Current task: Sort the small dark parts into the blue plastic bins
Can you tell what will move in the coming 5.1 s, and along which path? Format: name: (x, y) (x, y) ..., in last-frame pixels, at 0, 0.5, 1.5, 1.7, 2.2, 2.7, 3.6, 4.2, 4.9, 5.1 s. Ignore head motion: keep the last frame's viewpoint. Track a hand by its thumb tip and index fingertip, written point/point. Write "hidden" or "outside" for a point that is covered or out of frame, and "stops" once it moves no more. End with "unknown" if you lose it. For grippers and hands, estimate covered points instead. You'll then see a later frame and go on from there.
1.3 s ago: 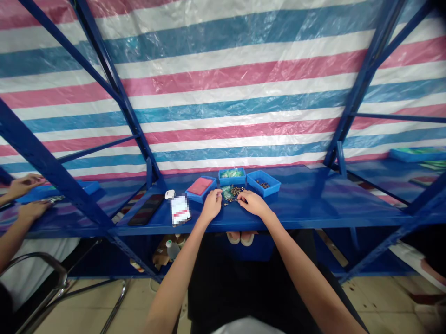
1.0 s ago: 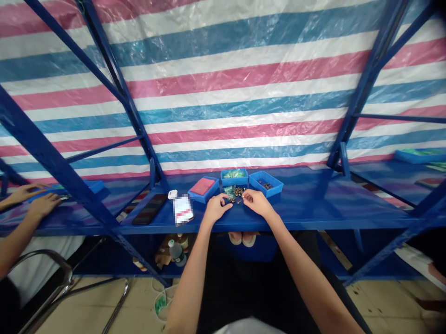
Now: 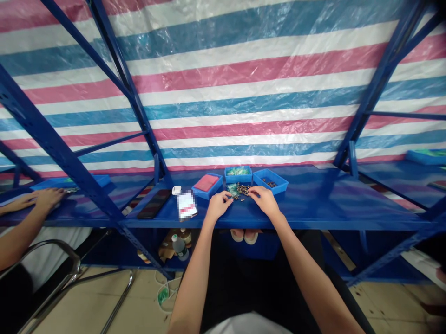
small dark part: hidden hidden (247, 193) (245, 192) (270, 183) hidden hidden hidden hidden hidden
left hand: (232, 199)/(232, 197) (232, 198)/(232, 197) (231, 196)/(232, 196) (231, 196)/(232, 196) (230, 195)/(231, 196) (237, 203)/(233, 201) (235, 202)/(233, 200) (231, 201)/(233, 199) (236, 203)/(239, 203) (235, 202)/(237, 202)
right hand: (251, 192)/(248, 191) (255, 188)/(252, 185) (250, 193)/(247, 192) (249, 194)/(247, 191) (270, 182)/(271, 181) (246, 195)/(248, 194) (249, 191)/(249, 193) (252, 189)/(250, 189) (242, 203)/(240, 202) (242, 203)/(241, 202)

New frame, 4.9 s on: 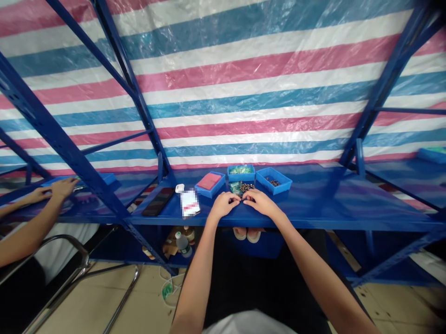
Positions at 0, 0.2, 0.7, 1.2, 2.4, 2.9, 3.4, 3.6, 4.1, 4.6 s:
right hand: (245, 202)/(243, 201) (245, 201)/(244, 200) (246, 198)/(246, 198) (250, 193)/(249, 194) (245, 199)/(237, 195) (246, 198)/(247, 200) (250, 196)/(251, 198) (250, 195)/(249, 194) (250, 195)/(249, 196) (267, 182)/(270, 176)

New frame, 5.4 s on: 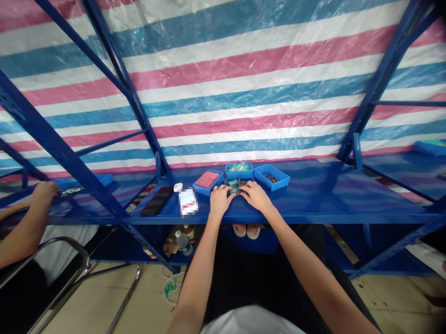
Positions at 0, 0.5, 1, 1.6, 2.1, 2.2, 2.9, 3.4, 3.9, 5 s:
small green circuit board: (233, 186) (231, 187) (230, 189) (233, 197) (237, 195) (239, 192) (234, 184) (234, 174) hidden hidden
left hand: (235, 193)/(232, 190) (228, 193)/(229, 186) (227, 188)/(228, 190) (233, 189)/(233, 194) (234, 195)/(236, 193) (233, 195)/(236, 192) (227, 189)/(226, 183) (226, 189)/(228, 187) (225, 189)/(227, 187) (228, 191)/(231, 190)
right hand: (241, 193)/(238, 189) (239, 195)/(237, 196) (241, 192)/(240, 191) (237, 198)/(240, 198) (246, 194)/(238, 192) (248, 193)/(238, 191) (247, 191)/(237, 185) (232, 175)/(232, 169) (242, 175)/(242, 175) (246, 190)/(243, 189)

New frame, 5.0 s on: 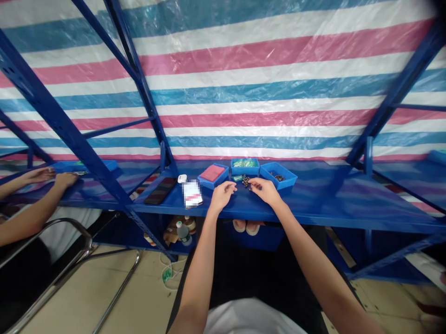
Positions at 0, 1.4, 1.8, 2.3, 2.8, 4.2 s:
right hand: (252, 187)/(248, 185) (252, 182)/(253, 184) (257, 186)/(254, 186) (258, 186)/(252, 182) (270, 177)/(265, 174) (258, 183)/(257, 181)

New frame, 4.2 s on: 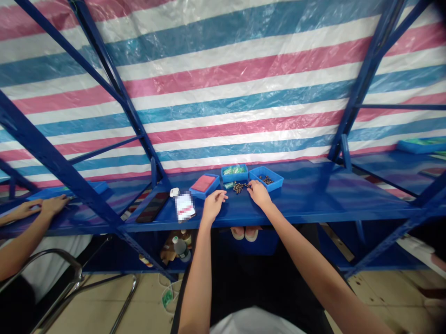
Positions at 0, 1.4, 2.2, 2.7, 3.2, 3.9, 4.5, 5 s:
right hand: (249, 188)/(248, 187) (249, 188)/(248, 188) (244, 192)/(242, 192) (262, 179)/(262, 176) (240, 195)/(235, 191) (242, 195)/(239, 196) (245, 193)/(242, 192) (245, 192)/(239, 188)

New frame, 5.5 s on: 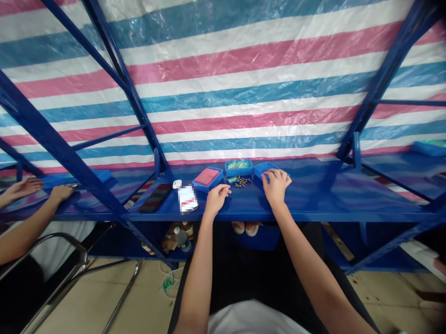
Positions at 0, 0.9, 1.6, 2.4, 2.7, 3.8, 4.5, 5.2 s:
right hand: (263, 175)/(262, 175) (247, 187)/(245, 190) (247, 189)/(249, 190) (262, 176)/(264, 175) (249, 186)/(246, 184) (263, 177)/(263, 175) (251, 184)/(250, 180) (246, 186)/(247, 190)

